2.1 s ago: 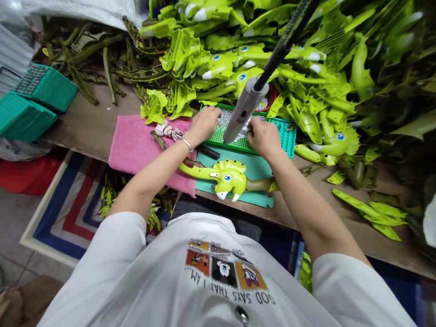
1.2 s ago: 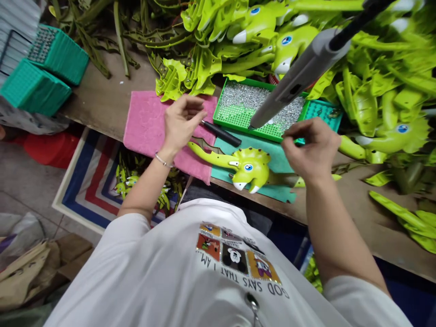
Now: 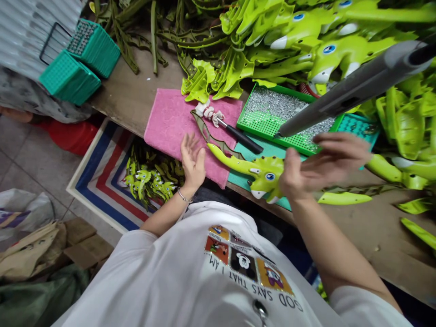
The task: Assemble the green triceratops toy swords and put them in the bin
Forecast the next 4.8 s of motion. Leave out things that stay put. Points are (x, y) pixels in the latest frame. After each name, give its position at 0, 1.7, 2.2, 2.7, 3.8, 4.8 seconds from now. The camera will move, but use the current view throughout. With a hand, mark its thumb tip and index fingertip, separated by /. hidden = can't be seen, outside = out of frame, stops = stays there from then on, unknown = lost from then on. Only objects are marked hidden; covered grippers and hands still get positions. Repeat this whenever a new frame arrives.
green triceratops toy sword: (267, 177) (261, 176) (261, 179) (256, 179) (265, 179) (275, 179)
gray electric screwdriver: (347, 93) (251, 115) (313, 152) (272, 148) hidden outside
left hand: (206, 148)/(196, 135) (244, 157)/(222, 151) (239, 153)/(222, 147) (238, 154)/(220, 151) (240, 154)/(220, 148) (245, 173)/(219, 148)
right hand: (283, 147)/(307, 138) (201, 129)/(208, 124) (251, 150)/(260, 142) (226, 156)/(239, 150) unknown

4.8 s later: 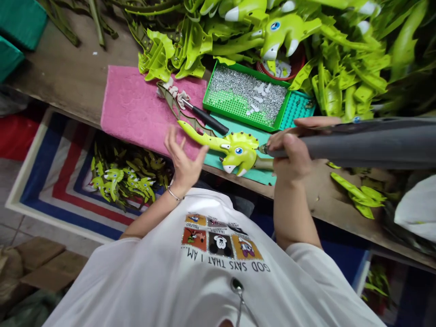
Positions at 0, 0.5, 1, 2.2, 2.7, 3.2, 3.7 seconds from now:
green triceratops toy sword: (238, 152) (237, 149) (237, 145) (222, 149) (222, 149) (226, 148) (222, 145)
gray electric screwdriver: (354, 145) (299, 170) hidden (435, 82) (358, 89) (347, 92) (343, 91)
left hand: (214, 152)/(186, 130) (234, 168)/(225, 162) (230, 167)/(225, 161) (272, 118)/(280, 119) (259, 108)/(270, 96) (230, 170)/(234, 129) (231, 162)/(233, 129)
right hand: (277, 131)/(279, 131) (244, 164)/(240, 172) unknown

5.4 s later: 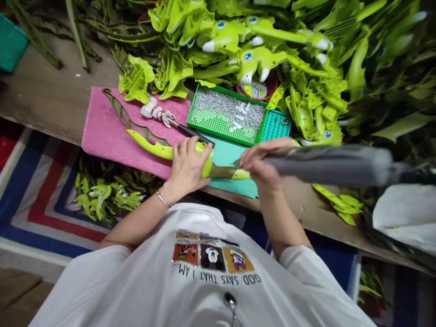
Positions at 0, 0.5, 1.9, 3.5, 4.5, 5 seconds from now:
green triceratops toy sword: (198, 160) (189, 156) stops
gray electric screwdriver: (320, 164) (325, 99) (313, 138) (292, 173) (317, 100) hidden
left hand: (207, 176)/(209, 145) (223, 179)/(222, 153) (226, 176)/(224, 155) (230, 173)/(228, 156) (229, 175)/(228, 156) (228, 173)/(245, 166)
right hand: (250, 162)/(259, 149) (272, 110)/(279, 109) (252, 150)/(258, 140) (242, 169)/(245, 170) (273, 109)/(264, 109) (296, 150)/(308, 141)

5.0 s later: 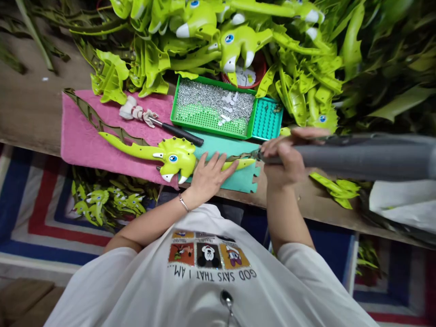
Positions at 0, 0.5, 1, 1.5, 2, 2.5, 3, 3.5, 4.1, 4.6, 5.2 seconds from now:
green triceratops toy sword: (176, 159) (176, 159) (178, 159) (177, 161) (128, 211) (145, 191) (144, 192) (142, 191) (131, 217) (129, 220) (127, 217)
gray electric screwdriver: (354, 158) (322, 172) (322, 135) (270, 96) (215, 105) stops
cloth-wrapped hammer with black handle: (160, 124) (160, 124) (160, 124) (160, 124) (160, 124) (153, 126) (171, 158) (155, 181) (161, 185) (154, 151) (151, 150)
left hand: (220, 171)/(237, 162) (220, 171)/(237, 162) (223, 175)/(234, 164) (149, 158)/(162, 137) (117, 213)/(99, 195) (142, 202)/(124, 187) (144, 205)/(122, 188) (140, 206)/(122, 186) (126, 231)/(111, 212) (123, 237)/(102, 217) (129, 229)/(108, 208)
right hand: (284, 145)/(297, 134) (268, 161)/(273, 158) (257, 139)/(268, 122) (227, 128)/(251, 109) unknown

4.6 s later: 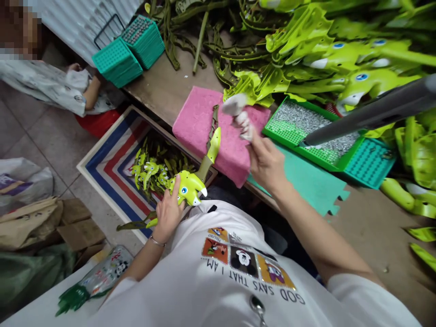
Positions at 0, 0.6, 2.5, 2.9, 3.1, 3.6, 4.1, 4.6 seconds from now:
green triceratops toy sword: (189, 189) (187, 187) (212, 179) (211, 190) (212, 190) (212, 189) (214, 194) (210, 188)
right hand: (248, 149)/(244, 131) (251, 144)/(247, 128) (232, 158)/(218, 133) (233, 175)/(218, 148) (235, 175)/(227, 151) (229, 179)/(223, 151) (234, 184)/(232, 144) (239, 163)/(258, 132)

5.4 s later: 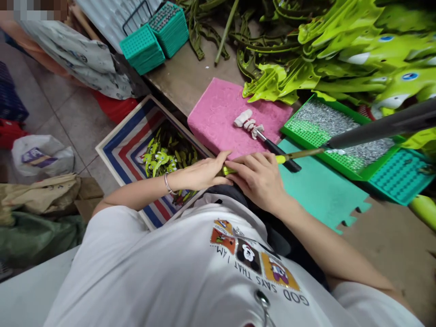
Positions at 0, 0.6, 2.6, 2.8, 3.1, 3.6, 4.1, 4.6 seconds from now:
green triceratops toy sword: (215, 173) (213, 154) (214, 161) (207, 152) (190, 137) (208, 139) (213, 137) (196, 135)
small white plastic piece: hidden hidden hidden hidden hidden hidden (227, 147) (216, 150)
left hand: (232, 184)/(233, 153) (244, 169)/(246, 155) (216, 171)/(203, 155) (210, 164)/(196, 140) (180, 139)/(203, 134) (213, 153)/(196, 132) (222, 154)/(198, 134) (184, 142)/(205, 153)
right hand: (228, 174)/(225, 164) (245, 167)/(244, 159) unknown

